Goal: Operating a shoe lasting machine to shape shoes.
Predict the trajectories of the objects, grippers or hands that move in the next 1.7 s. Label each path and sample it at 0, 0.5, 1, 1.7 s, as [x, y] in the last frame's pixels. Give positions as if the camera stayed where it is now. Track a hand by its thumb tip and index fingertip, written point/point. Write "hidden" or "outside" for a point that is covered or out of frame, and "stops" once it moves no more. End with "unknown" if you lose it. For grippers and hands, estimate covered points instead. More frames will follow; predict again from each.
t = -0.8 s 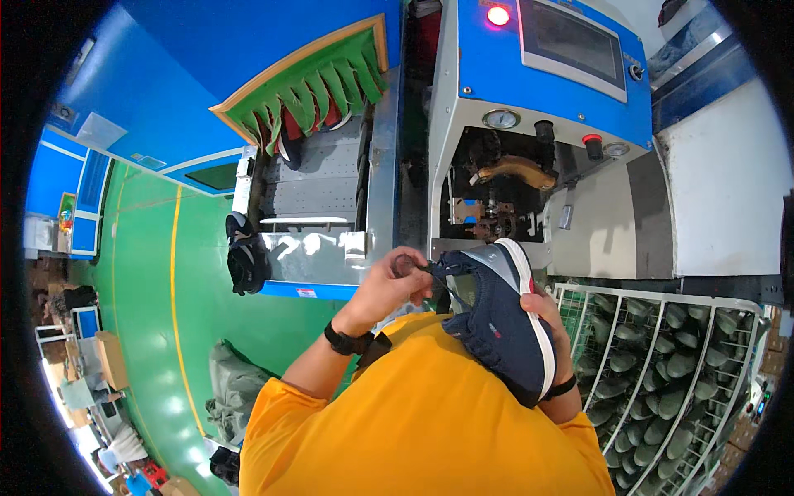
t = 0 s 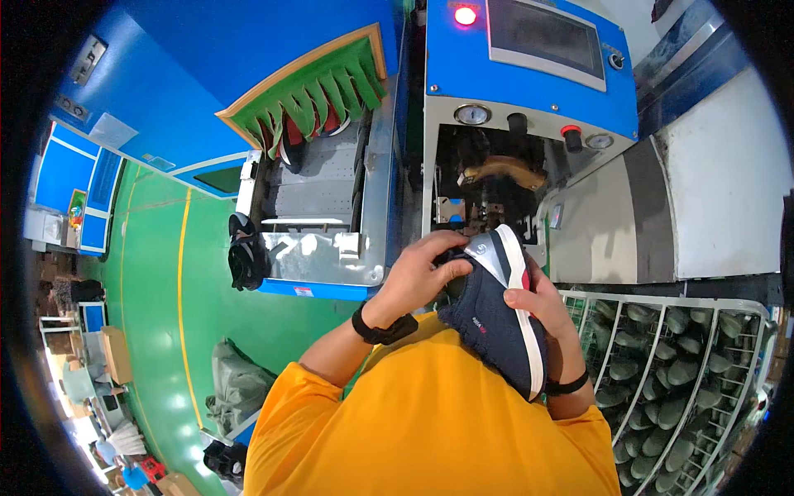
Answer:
navy sneaker with white sole: [496, 310] [497, 312] [518, 313] [520, 317]
left hand: [462, 261]/[458, 242] [410, 230]/[427, 236] [326, 349]/[359, 322] [475, 269]/[471, 261]
right hand: [508, 292]/[505, 251] [512, 293]/[504, 261] [550, 291]/[532, 275] [550, 292]/[517, 288]

